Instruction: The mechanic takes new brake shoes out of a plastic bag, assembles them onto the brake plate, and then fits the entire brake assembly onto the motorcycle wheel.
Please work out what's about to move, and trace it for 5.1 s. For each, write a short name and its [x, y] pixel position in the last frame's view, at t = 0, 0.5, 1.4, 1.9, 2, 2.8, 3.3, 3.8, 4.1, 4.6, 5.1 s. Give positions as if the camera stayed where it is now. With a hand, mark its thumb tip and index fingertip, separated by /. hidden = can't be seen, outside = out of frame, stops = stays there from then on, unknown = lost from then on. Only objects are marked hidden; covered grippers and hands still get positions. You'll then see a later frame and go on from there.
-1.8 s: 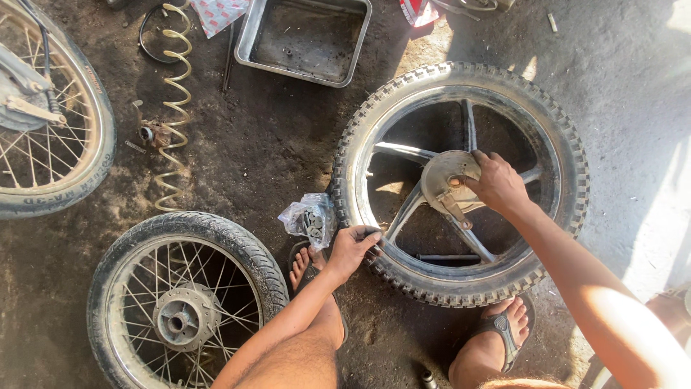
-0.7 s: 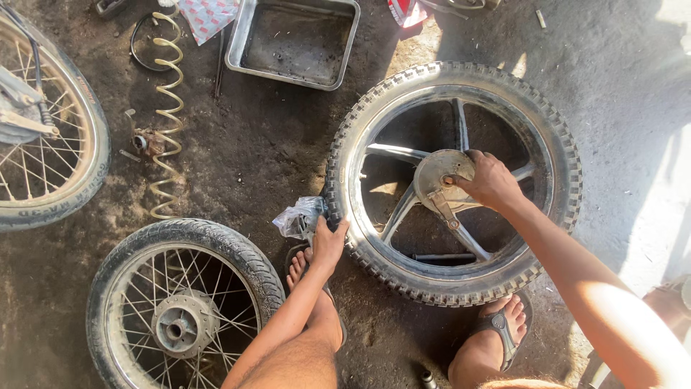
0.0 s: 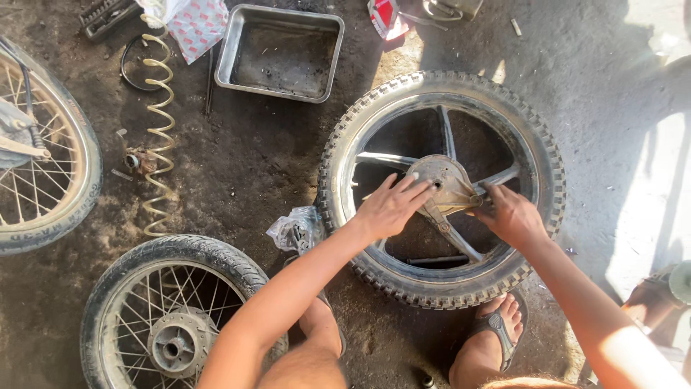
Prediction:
five-spoke alloy wheel with knobby tire: [442, 189] [442, 189] [442, 189] [442, 189] [442, 189] [442, 189] [442, 189] [442, 189] [437, 188] [436, 187] [519, 167]
round metal brake plate: [441, 186] [441, 187] [441, 187] [437, 186] [437, 186] [437, 186] [437, 186] [437, 186] [437, 186] [446, 184] [572, 160]
long steel axle bolt: [437, 259] [437, 259] [437, 259] [437, 259] [437, 259] [457, 233] [476, 208] [458, 177] [451, 172] [473, 176] [668, 140]
left hand: [414, 205]/[432, 190] [428, 200]/[438, 190] [422, 199]/[436, 188] [329, 199]/[310, 189] [329, 204]/[315, 197] [348, 205]/[334, 208] [344, 206]/[331, 210] [339, 204]/[327, 211] [340, 204]/[329, 211] [339, 208]/[333, 202] [527, 218]/[475, 159]
right hand: [476, 214]/[485, 186] [474, 216]/[481, 196] [474, 215]/[482, 192] [475, 174]/[497, 163] [495, 165]/[508, 165] [421, 254]/[425, 262] [462, 211]/[460, 211] [455, 181]/[460, 176] [448, 179]/[456, 173] [465, 189]/[474, 181] [673, 135]/[668, 146]

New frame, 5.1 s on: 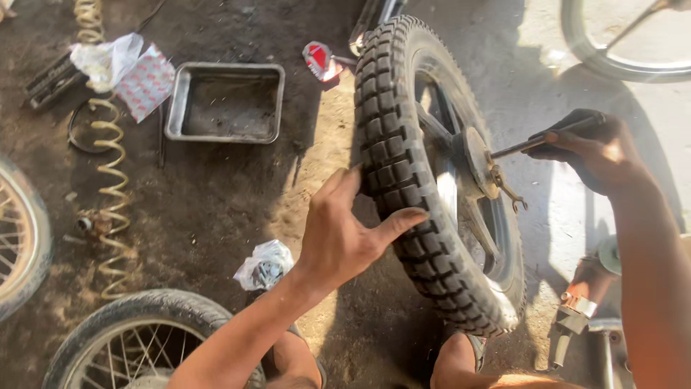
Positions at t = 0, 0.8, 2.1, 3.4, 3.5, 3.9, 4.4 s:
five-spoke alloy wheel with knobby tire: [443, 176] [478, 172] [470, 173] [484, 182] [489, 185] [498, 187] [495, 186]
round metal brake plate: [480, 164] [508, 159] [505, 161] [513, 159] [517, 160] stops
long steel axle bolt: [543, 139] [571, 136] [565, 137] [569, 134] stops
left hand: [419, 217]/[383, 175] [495, 207]/[438, 164] [484, 206]/[435, 170] [484, 210]/[398, 158] [501, 204]/[426, 173] [494, 205]/[401, 155] [496, 204]/[407, 154]
right hand: [548, 135]/[548, 143] [553, 136]/[548, 141] [538, 137]/[530, 147] [540, 138]/[532, 152] [540, 137]/[536, 154] [546, 135]/[535, 151] [543, 135]/[531, 152]

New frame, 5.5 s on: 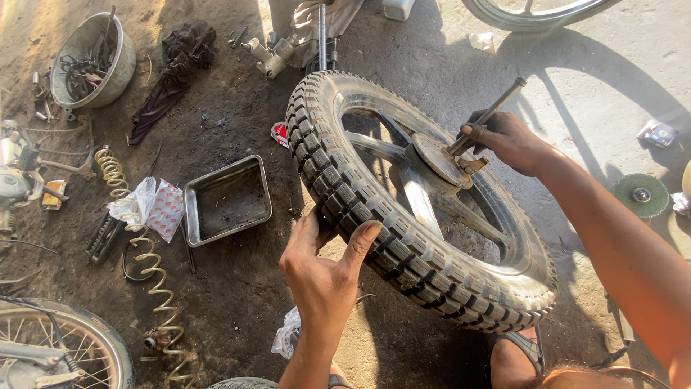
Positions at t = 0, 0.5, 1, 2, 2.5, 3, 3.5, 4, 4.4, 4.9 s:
five-spoke alloy wheel with knobby tire: [421, 197] [403, 213] [401, 239] [405, 233] stops
round metal brake plate: [443, 161] [413, 183] [381, 235] [379, 236] [377, 214] [389, 292] [372, 312] [356, 309] [366, 304] [370, 299]
long steel axle bolt: [488, 115] [455, 141] [377, 224] [413, 232] stops
left hand: [373, 231]/[315, 212] [322, 265]/[309, 240] [322, 303]/[325, 318] [327, 305]/[323, 305] [324, 305]/[319, 305] [365, 309]/[371, 292] [334, 329]/[338, 316] [318, 321]/[323, 310] [326, 318]/[331, 306] [332, 310]/[337, 298]
right hand: [462, 127]/[465, 145] [434, 153]/[439, 166] [380, 234]/[385, 230] [408, 236]/[411, 215] [404, 217]/[406, 207] [388, 271]/[384, 274] [379, 295]/[375, 299] [371, 289]/[366, 297] [386, 285]/[382, 293] [392, 274]/[388, 283]

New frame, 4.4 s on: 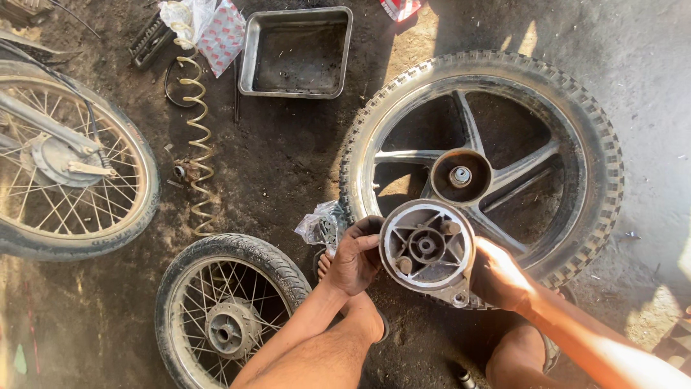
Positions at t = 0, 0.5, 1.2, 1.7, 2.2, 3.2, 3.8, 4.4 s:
round metal brake plate: [426, 245] [437, 244] [438, 246] [435, 256] [434, 258] [431, 258] [435, 255] [443, 252]
left hand: [379, 240]/[386, 230] [388, 236]/[397, 225] [390, 237]/[398, 226] [392, 242]/[400, 233] [391, 245]/[401, 234] [389, 245]/[398, 233] [390, 243]/[400, 234] [400, 243]/[406, 237]
right hand: [455, 235]/[445, 241] [475, 230]/[463, 236] [475, 237]/[447, 244] [465, 249]/[432, 256] [462, 251]/[434, 257] [463, 252]/[430, 257] [462, 241]/[460, 271] [464, 238]/[445, 264]

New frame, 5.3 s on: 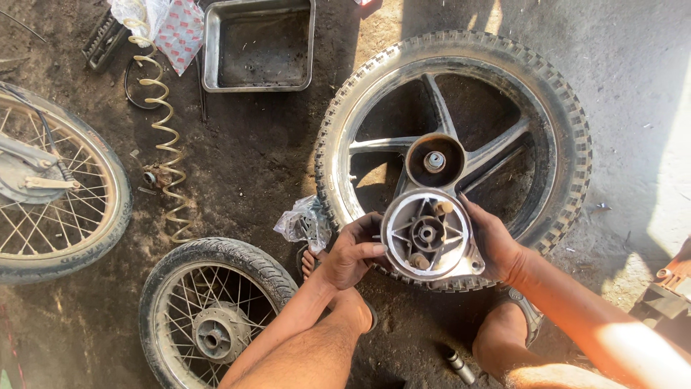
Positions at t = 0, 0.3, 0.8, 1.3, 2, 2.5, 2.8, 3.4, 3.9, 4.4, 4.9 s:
round metal brake plate: [428, 234] [458, 255] [458, 282] [460, 282] [461, 282] [461, 281] [460, 281] [461, 287] [455, 242] [439, 147] [430, 163]
left hand: [385, 246]/[388, 228] [414, 248]/[412, 244] [434, 171]/[437, 158] [433, 168]/[433, 163] [431, 161]/[433, 155] [436, 170]/[440, 166] [435, 171]/[437, 165] [301, 197]/[302, 190] [321, 204]/[323, 195] [333, 222]/[336, 212] [331, 223]/[333, 212]
right hand: [454, 196]/[430, 221] [484, 214]/[452, 245] [468, 255]/[466, 270] [465, 252]/[460, 269] [465, 249]/[461, 267] [465, 249]/[461, 266] [467, 251]/[463, 268] [471, 252]/[485, 282] [475, 235]/[466, 237] [447, 156]/[453, 145] [423, 191]/[430, 175]

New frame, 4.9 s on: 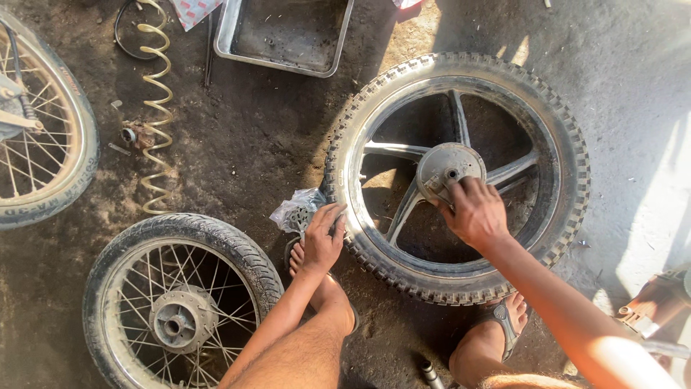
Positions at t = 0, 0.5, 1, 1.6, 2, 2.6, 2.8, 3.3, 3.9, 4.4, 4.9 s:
round metal brake plate: [450, 175] [450, 176] [452, 177] [483, 162] [473, 160] [452, 176] stops
long steel axle bolt: [511, 185] [511, 185] [511, 185] [511, 185] [511, 185] [511, 185] [493, 195] [543, 197] [471, 171] stops
left hand: [344, 217]/[347, 207] [341, 211]/[340, 200] [368, 215]/[369, 204] [370, 216]/[374, 208] [386, 216]/[390, 205] [375, 211]/[380, 203] [381, 213]/[386, 205] [378, 215]/[386, 207] [376, 216]/[383, 209] [377, 221]/[384, 214] [382, 217]/[388, 209]
right hand: [441, 201]/[451, 186] [454, 176]/[474, 153] [458, 219]/[482, 187] [503, 169]/[505, 180] [489, 175]/[496, 182] [506, 207]/[513, 210] [494, 192]/[500, 204] [526, 200]/[528, 203] [462, 179]/[466, 174] [454, 176]/[468, 171] [450, 178]/[463, 173]

